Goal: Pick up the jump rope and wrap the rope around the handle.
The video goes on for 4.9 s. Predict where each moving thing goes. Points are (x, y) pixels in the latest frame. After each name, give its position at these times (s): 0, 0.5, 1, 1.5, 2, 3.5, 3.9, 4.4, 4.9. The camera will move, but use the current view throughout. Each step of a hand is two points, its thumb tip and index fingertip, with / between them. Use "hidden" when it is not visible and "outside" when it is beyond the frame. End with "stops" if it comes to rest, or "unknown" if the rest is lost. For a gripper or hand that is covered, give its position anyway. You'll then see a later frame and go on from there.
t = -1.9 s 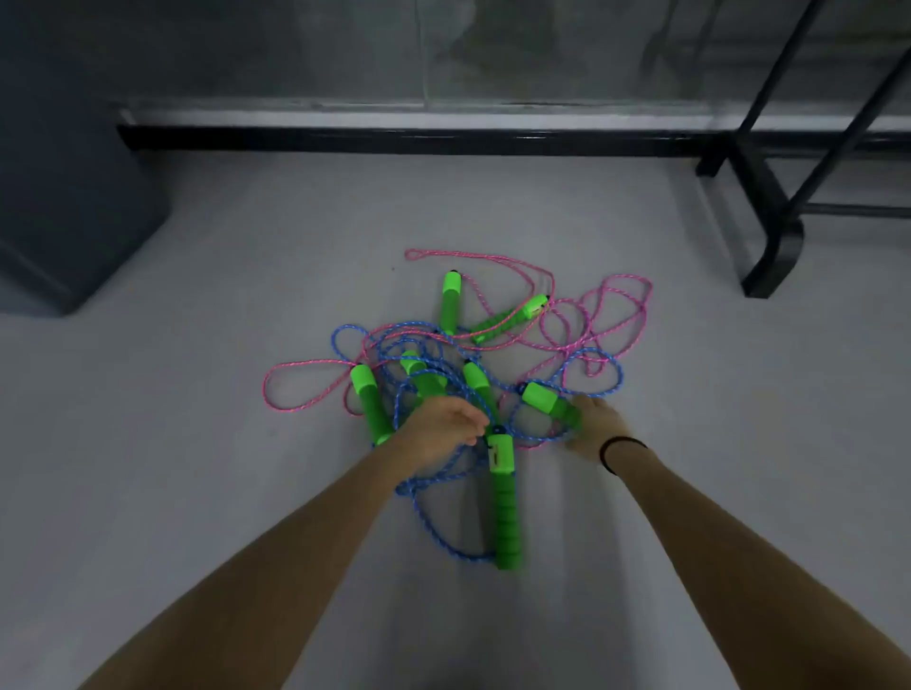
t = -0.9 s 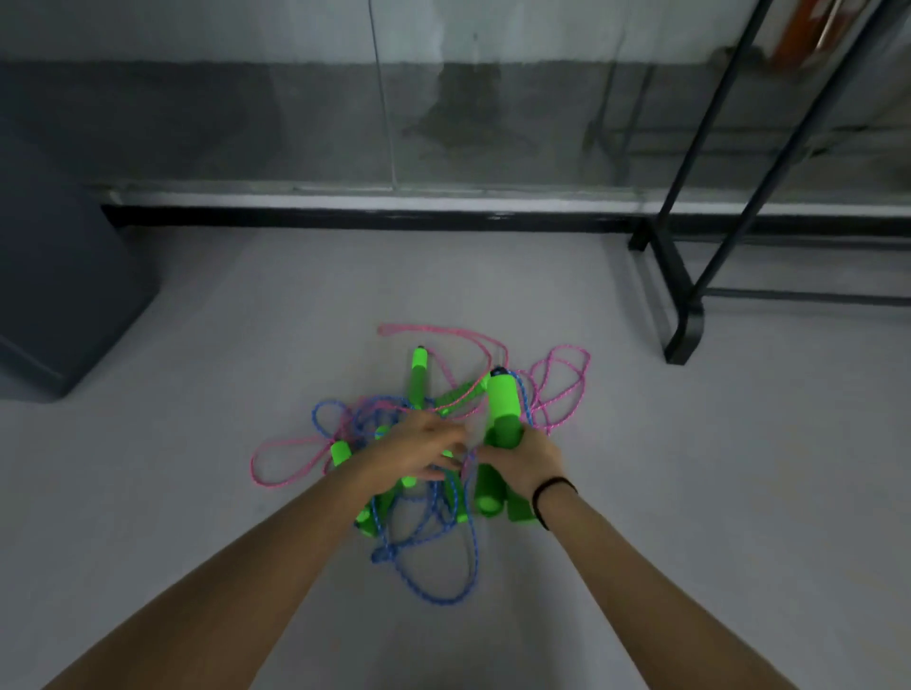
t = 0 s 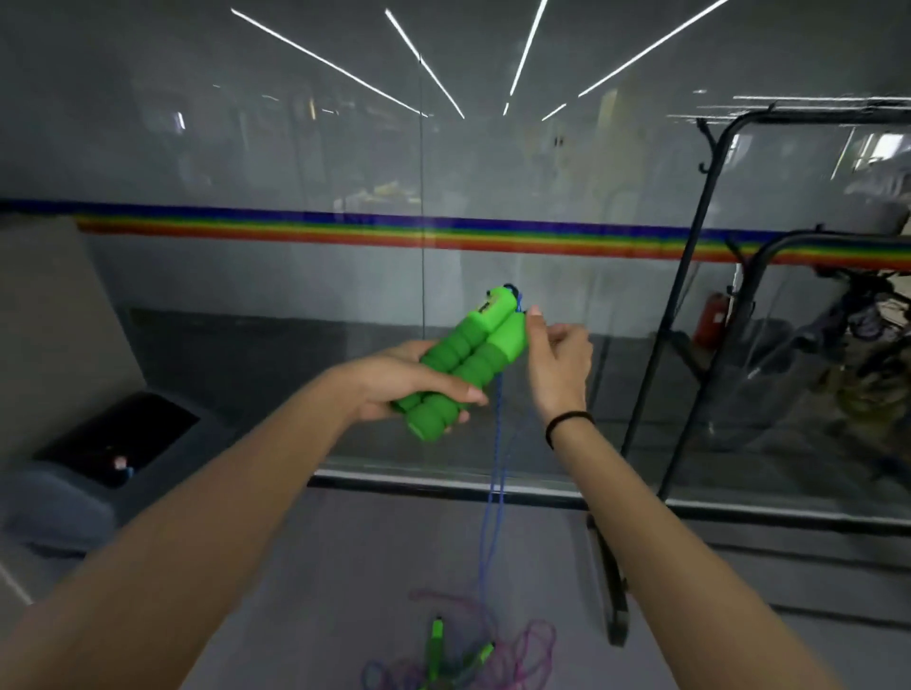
blue jump rope with green handles: (467, 359) (445, 317) (446, 410) (450, 447) (415, 350) (506, 480) (431, 373) (366, 391) (380, 344)
left hand: (477, 405)/(487, 378) (448, 370)/(458, 339) (442, 452)/(458, 416) (410, 495)/(425, 460) (416, 415)/(413, 378) (461, 524)/(458, 481) (415, 441)/(412, 404) (355, 431)/(355, 391) (354, 392)/(368, 355)
right hand: (535, 307)/(543, 336) (508, 336)/(472, 371) (457, 410)/(475, 413) (439, 394)/(468, 411) (454, 409)/(451, 454) (491, 421)/(508, 409) (457, 393)/(459, 430) (351, 379)/(376, 372) (390, 360)/(397, 379)

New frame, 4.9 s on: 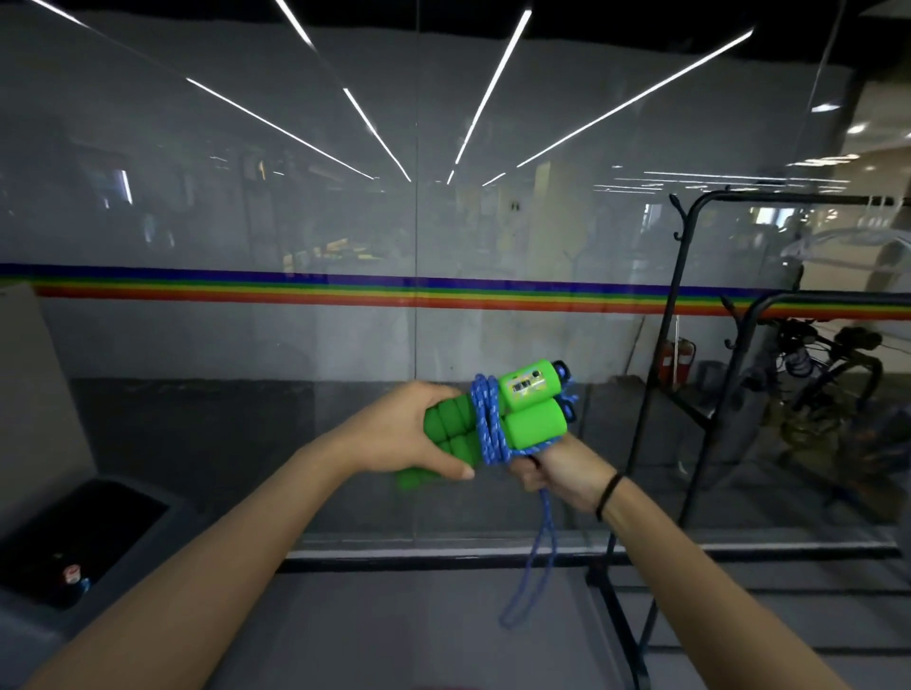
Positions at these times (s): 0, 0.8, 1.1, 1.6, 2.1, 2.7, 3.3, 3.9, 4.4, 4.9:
blue jump rope with green handles: (487, 423) (513, 432) (476, 377) (503, 503) (517, 509) (486, 383) (493, 388) (486, 397) (473, 403) (474, 409)
left hand: (472, 479)/(476, 435) (493, 480)/(509, 437) (488, 424)/(471, 397) (475, 542)/(482, 489) (478, 551)/(482, 515) (502, 413)/(515, 414) (511, 407)/(523, 412) (500, 423)/(511, 416) (491, 423)/(500, 423) (488, 430)/(496, 441)
right hand: (491, 439)/(510, 460) (524, 395)/(531, 402) (503, 441)/(511, 472) (479, 464)/(491, 463) (472, 430)/(488, 442) (515, 392)/(516, 394) (519, 381)/(524, 370) (502, 397)/(506, 386) (489, 401)/(492, 389) (506, 392)/(505, 387)

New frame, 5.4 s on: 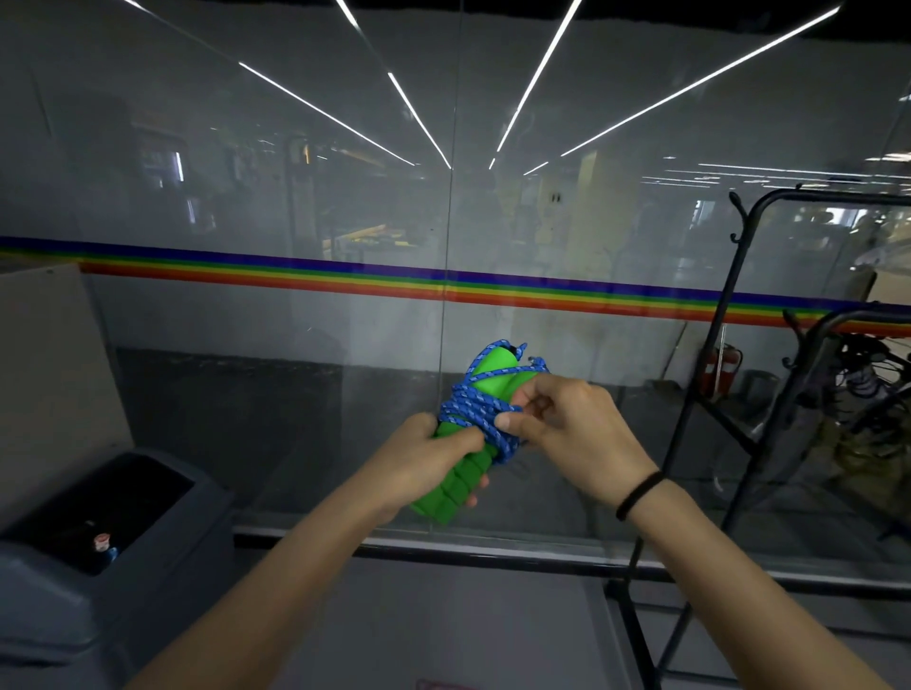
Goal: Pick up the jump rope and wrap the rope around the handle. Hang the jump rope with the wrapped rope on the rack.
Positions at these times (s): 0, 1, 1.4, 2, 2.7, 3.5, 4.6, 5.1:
blue jump rope with green handles: (477, 420) (496, 434) (492, 443) (504, 461) (515, 490) (553, 493) (699, 323) (709, 271)
left hand: (482, 438)/(491, 457) (507, 465)/(498, 452) (503, 480)/(491, 461) (497, 489)/(503, 493) (540, 535)/(545, 519) (581, 520)/(550, 484) (700, 292)/(706, 291) (715, 244)/(716, 245)
right hand: (490, 416)/(504, 413) (545, 413)/(582, 412) (521, 427)/(533, 434) (552, 442)/(581, 494) (558, 461)/(593, 521) (588, 459)/(608, 482) (707, 289)/(715, 290) (720, 238)/(723, 239)

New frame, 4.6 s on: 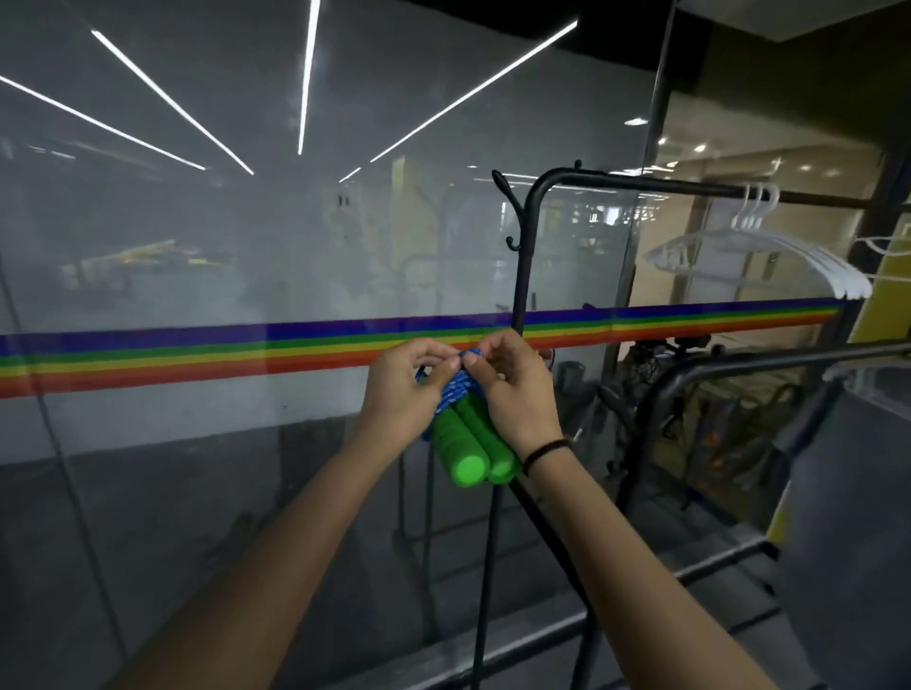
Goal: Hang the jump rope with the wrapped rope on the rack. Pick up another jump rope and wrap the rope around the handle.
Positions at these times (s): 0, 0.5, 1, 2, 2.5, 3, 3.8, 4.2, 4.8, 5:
blue jump rope with green handles: (467, 420) (481, 294) (488, 272) (496, 284) stops
left hand: (457, 362)/(464, 362) (486, 257)/(488, 259) (501, 239)/(501, 238) (457, 304)/(460, 301) outside unknown
right hand: (466, 357)/(477, 361) (490, 248)/(494, 250) (509, 228)/(514, 227) (483, 319)/(476, 313) outside unknown

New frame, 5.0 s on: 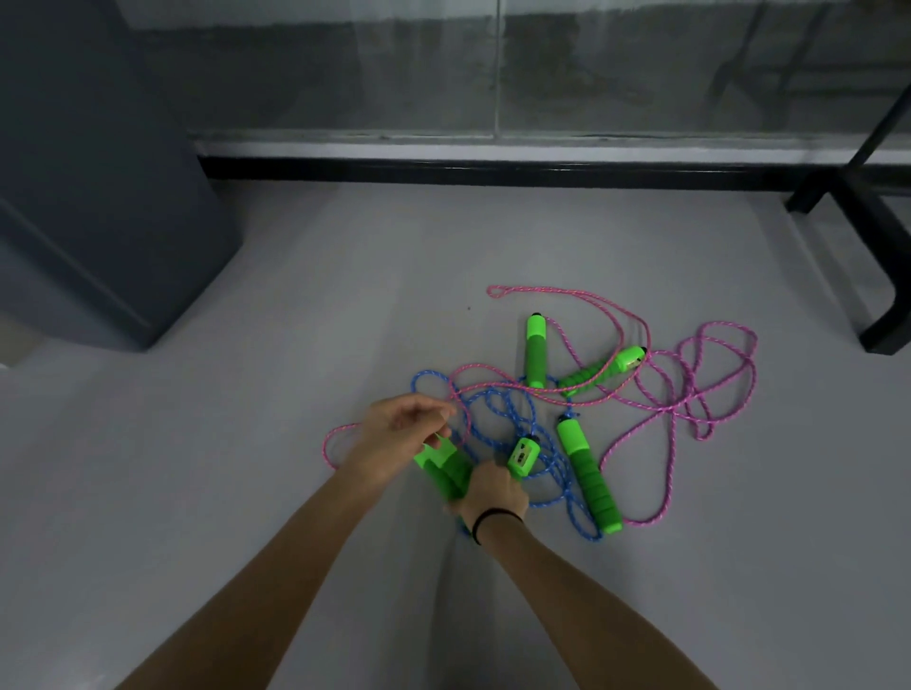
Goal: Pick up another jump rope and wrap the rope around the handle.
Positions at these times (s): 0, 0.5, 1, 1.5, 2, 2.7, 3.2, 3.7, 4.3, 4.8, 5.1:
pink jump rope with green handles: (450, 469) (498, 389) hidden hidden hidden hidden hidden hidden hidden hidden hidden
left hand: (446, 410)/(455, 414) (456, 354)/(461, 353) unknown
right hand: (451, 504)/(480, 481) (470, 428)/(474, 419) unknown

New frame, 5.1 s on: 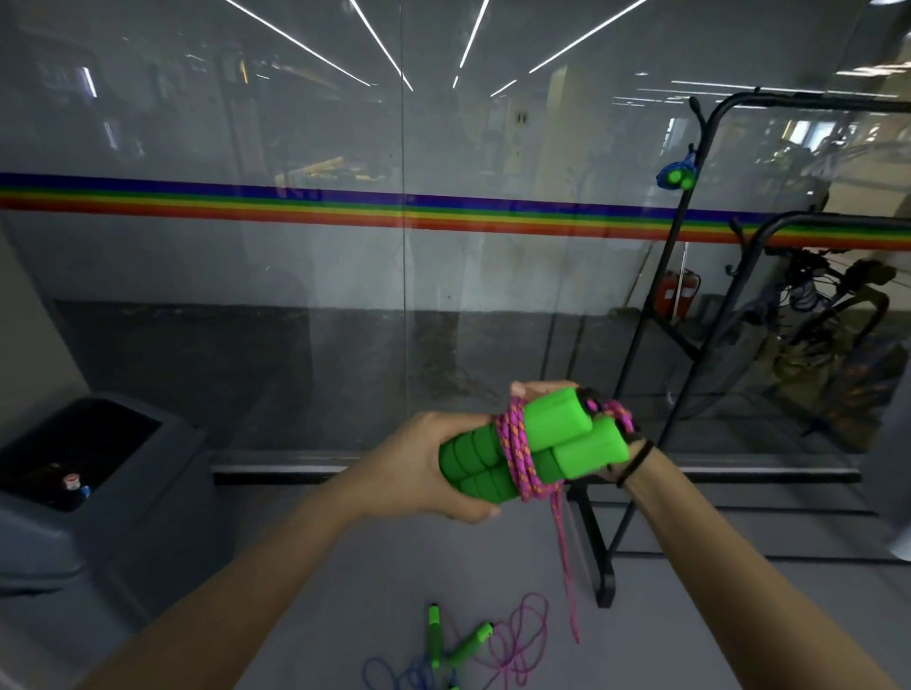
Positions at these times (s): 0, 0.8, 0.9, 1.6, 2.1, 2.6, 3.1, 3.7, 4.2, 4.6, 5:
pink jump rope with green handles: (521, 450) (478, 459) (495, 516) (452, 370) (517, 502) (468, 377) (468, 413) (468, 428) (532, 493) (508, 387) (492, 395)
left hand: (494, 514)/(504, 467) (443, 500)/(469, 445) (441, 539)/(468, 500) (461, 427)/(438, 409) (475, 514)/(488, 473) (475, 431)/(454, 416) (473, 462)/(441, 425) (474, 480)/(449, 436) (489, 556)/(502, 531) (498, 459)/(514, 443) (530, 437)/(520, 424)

